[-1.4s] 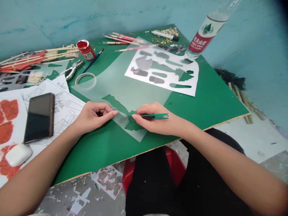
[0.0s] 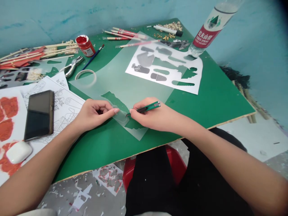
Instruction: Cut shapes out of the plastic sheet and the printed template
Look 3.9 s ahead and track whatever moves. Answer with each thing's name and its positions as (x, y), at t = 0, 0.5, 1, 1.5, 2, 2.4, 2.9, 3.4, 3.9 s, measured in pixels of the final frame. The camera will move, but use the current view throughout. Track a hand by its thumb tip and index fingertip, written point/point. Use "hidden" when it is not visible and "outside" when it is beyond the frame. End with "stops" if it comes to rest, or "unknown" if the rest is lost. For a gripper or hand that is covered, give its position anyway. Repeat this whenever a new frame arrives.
green utility knife: (145, 109) (146, 118) (146, 117) (146, 122) (147, 128) (144, 134) (143, 136) (145, 134) (162, 119)
left hand: (119, 111)/(112, 117) (119, 110)/(112, 117) (119, 110)/(113, 116) (119, 111)/(113, 116) (119, 110)/(113, 116) (119, 110)/(113, 116) (119, 110)/(113, 116) (119, 109)/(113, 115) (115, 113)/(118, 110)
right hand: (131, 113)/(145, 117) (131, 116)/(145, 122) (131, 114)/(145, 122) (132, 118)/(145, 127) (132, 121)/(143, 130) (132, 123)/(141, 133) (132, 123)/(138, 135) (133, 123)/(140, 134) (146, 104)/(147, 113)

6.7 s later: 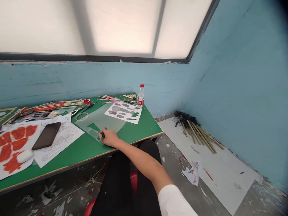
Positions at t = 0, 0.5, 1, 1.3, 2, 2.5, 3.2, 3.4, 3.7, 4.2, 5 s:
green utility knife: (103, 136) (103, 135) (104, 136) (105, 137) (106, 136) (114, 133) (107, 138) (107, 138) (106, 139) (106, 137) (105, 141)
right hand: (98, 140)/(100, 136) (98, 140)/(100, 136) (99, 138)/(101, 135) (99, 138)/(102, 136) (99, 133)/(100, 135) (113, 125)/(109, 134) (102, 132)/(104, 140) (102, 132)/(104, 141) (101, 132)/(105, 140) (101, 131)/(103, 140) (100, 133)/(103, 140)

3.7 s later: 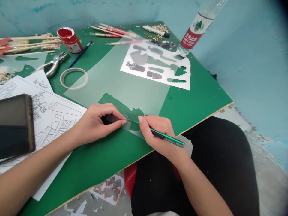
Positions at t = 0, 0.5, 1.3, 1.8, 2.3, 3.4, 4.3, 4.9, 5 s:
green utility knife: (157, 133) (158, 131) (156, 137) (156, 137) (155, 139) (156, 139) (156, 139) stops
right hand: (139, 118)/(153, 133) (139, 114)/(151, 135) (135, 119)/(148, 134) (135, 119)/(147, 135) (134, 120)/(147, 135) (133, 123)/(145, 135) stops

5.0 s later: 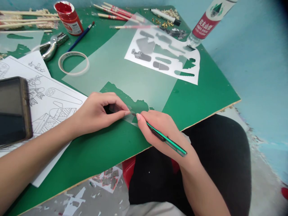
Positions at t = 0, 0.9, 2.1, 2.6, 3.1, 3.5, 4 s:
green utility knife: (160, 134) (159, 138) (158, 139) (158, 140) (158, 141) (160, 141) (155, 147)
right hand: (138, 116)/(149, 129) (139, 116)/(149, 131) (138, 117)/(148, 132) (139, 117)/(148, 133) (139, 117)/(148, 134) (140, 117)/(148, 136) (141, 119)/(145, 139)

